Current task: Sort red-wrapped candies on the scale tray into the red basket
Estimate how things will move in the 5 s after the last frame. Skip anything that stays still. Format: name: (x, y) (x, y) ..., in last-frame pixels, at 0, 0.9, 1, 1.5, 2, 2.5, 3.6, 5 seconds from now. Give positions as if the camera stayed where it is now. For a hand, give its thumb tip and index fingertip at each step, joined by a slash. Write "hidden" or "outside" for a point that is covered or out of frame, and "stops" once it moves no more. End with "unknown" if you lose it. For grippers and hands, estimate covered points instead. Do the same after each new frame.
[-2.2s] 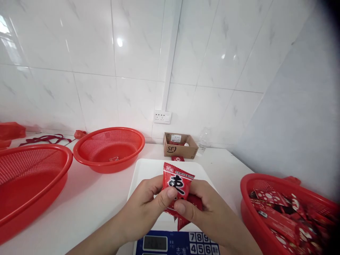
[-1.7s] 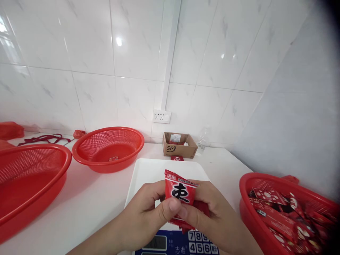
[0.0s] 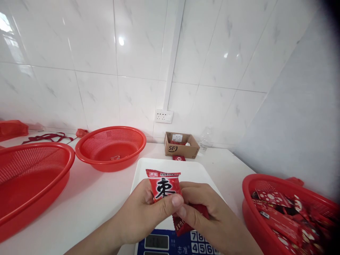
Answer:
red jujube packet with large black character: (164, 188) (162, 195) (161, 197) (164, 201) (166, 191) (166, 187) (159, 192) (176, 193)
dark red nougat packet with cream label: (190, 218) (191, 222) (193, 223) (193, 226) (193, 219) (192, 218) (189, 220) (213, 196)
left hand: (184, 193)/(179, 210) (186, 202)/(169, 204) (177, 199)/(169, 193) (163, 171)/(157, 194) (160, 168)/(162, 175) (178, 192)/(188, 208) (183, 196)/(166, 202) (195, 202)/(186, 202)
right hand: (172, 205)/(176, 226) (172, 208)/(182, 234) (172, 213)/(187, 236) (171, 215)/(198, 232) (176, 203)/(199, 224) (176, 201)/(189, 222) (169, 205)/(182, 229) (187, 180)/(190, 200)

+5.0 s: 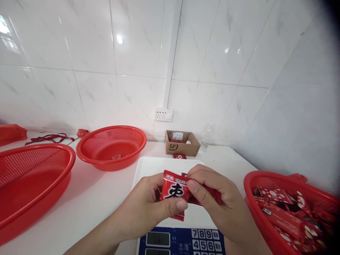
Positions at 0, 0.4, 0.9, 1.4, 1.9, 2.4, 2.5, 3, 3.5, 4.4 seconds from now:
red jujube packet with large black character: (175, 193) (183, 188) (183, 191) (181, 189) (173, 174) (164, 168) (163, 168) (166, 175) stops
red square packet with gold characters: (205, 194) (206, 196) (206, 198) (204, 195) (196, 178) (194, 173) (194, 173) (184, 174) (169, 162) (173, 184)
dark red nougat packet with cream label: (214, 195) (224, 193) (223, 195) (222, 194) (219, 183) (216, 178) (217, 179) (201, 174) (208, 177) (192, 205)
left hand: (195, 201)/(186, 201) (177, 187)/(172, 194) (180, 186)/(175, 193) (179, 185)/(176, 192) (173, 172)/(171, 167) (165, 166)/(161, 156) (163, 164)/(160, 156) (178, 183)/(177, 162) (161, 161)/(161, 168) (175, 181)/(178, 197)
right hand: (188, 179)/(191, 198) (198, 174)/(194, 189) (194, 177)/(193, 192) (194, 175)/(192, 191) (198, 165)/(194, 175) (195, 163)/(191, 164) (195, 164)/(191, 164) (193, 166)/(184, 162) (196, 165)/(190, 161) (173, 194)/(170, 196)

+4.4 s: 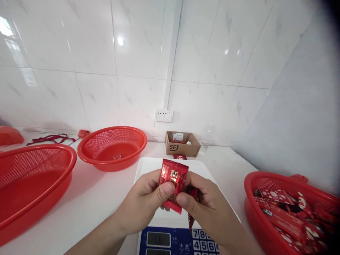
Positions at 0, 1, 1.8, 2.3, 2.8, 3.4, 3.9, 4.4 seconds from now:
red square packet with gold characters: (173, 184) (184, 190) (179, 179) (181, 177) (177, 197) stops
dark red nougat packet with cream label: (192, 205) (206, 204) (198, 207) (200, 205) (206, 191) (182, 186) (174, 191) (175, 193)
left hand: (176, 182)/(178, 197) (187, 191)/(186, 202) (181, 182)/(177, 198) (178, 179)/(175, 195) (171, 183)/(168, 187) (182, 186)/(184, 206) (188, 191)/(175, 205) (188, 195)/(175, 208)
right hand: (174, 194)/(171, 196) (192, 172)/(193, 185) (171, 191)/(165, 194) (175, 184)/(171, 191) (199, 163)/(192, 171) (184, 169)/(179, 176) (182, 175)/(192, 197) (181, 175)/(185, 192)

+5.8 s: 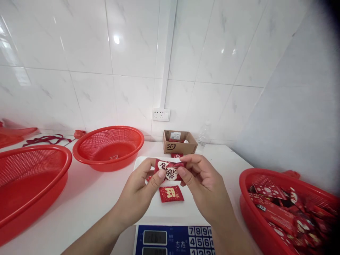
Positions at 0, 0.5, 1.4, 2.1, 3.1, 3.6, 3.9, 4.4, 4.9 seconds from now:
dark red nougat packet with cream label: (170, 172) (168, 165) (174, 176) (175, 181) (180, 177) (180, 172) stops
maroon packet with white print: hidden hidden hidden hidden hidden hidden hidden outside (271, 228)
left hand: (164, 168)/(166, 169) (169, 171)/(170, 173) (166, 174)/(165, 157) (164, 173)/(160, 195) (160, 167)/(159, 176) unknown
right hand: (178, 166)/(178, 162) (169, 172)/(176, 189) (180, 168)/(190, 187) (182, 168)/(185, 191) (172, 182)/(169, 167) (185, 188)/(176, 174) (280, 224)/(271, 210) (294, 237)/(289, 227) (239, 194)/(233, 173)

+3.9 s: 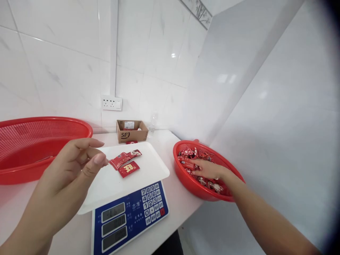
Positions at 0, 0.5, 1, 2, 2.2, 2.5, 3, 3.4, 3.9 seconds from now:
maroon packet with white print: hidden (202, 172) (175, 160) (136, 169) (136, 169) (136, 169) hidden hidden hidden
bright red candy with round white label: hidden hidden hidden hidden hidden (193, 156) (134, 172) (120, 154) (125, 157)
dark candy with red wrapper ends: hidden hidden hidden hidden hidden hidden (145, 179) (136, 153) (138, 170)
right hand: (189, 167)/(186, 162) (194, 172)/(193, 168) (172, 158)/(169, 146) (192, 187)/(192, 189) (191, 177)/(192, 179) (193, 157)/(191, 157) (138, 172)/(133, 173) (125, 155)/(122, 144) (121, 154)/(126, 170)

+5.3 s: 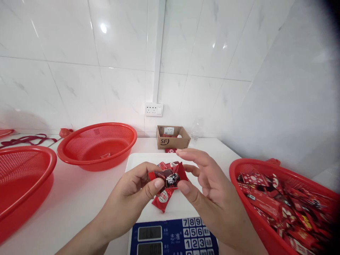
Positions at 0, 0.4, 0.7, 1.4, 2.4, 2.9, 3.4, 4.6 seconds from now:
dark candy with red wrapper ends: (169, 178) (172, 186) (172, 191) (167, 188) (171, 191) (170, 193) (171, 176) (172, 186)
left hand: (165, 175)/(166, 181) (167, 181)/(168, 190) (170, 185)/(165, 203) (170, 191)/(173, 205) (164, 185)/(165, 204) (158, 176)/(161, 201) (162, 177)/(161, 204) (174, 191)/(176, 209)
right hand: (179, 181)/(178, 158) (171, 184)/(175, 198) (169, 185)/(178, 208) (164, 195)/(170, 210) (173, 181)/(176, 195) (177, 179)/(187, 203) (177, 181)/(181, 201) (181, 172)/(192, 193)

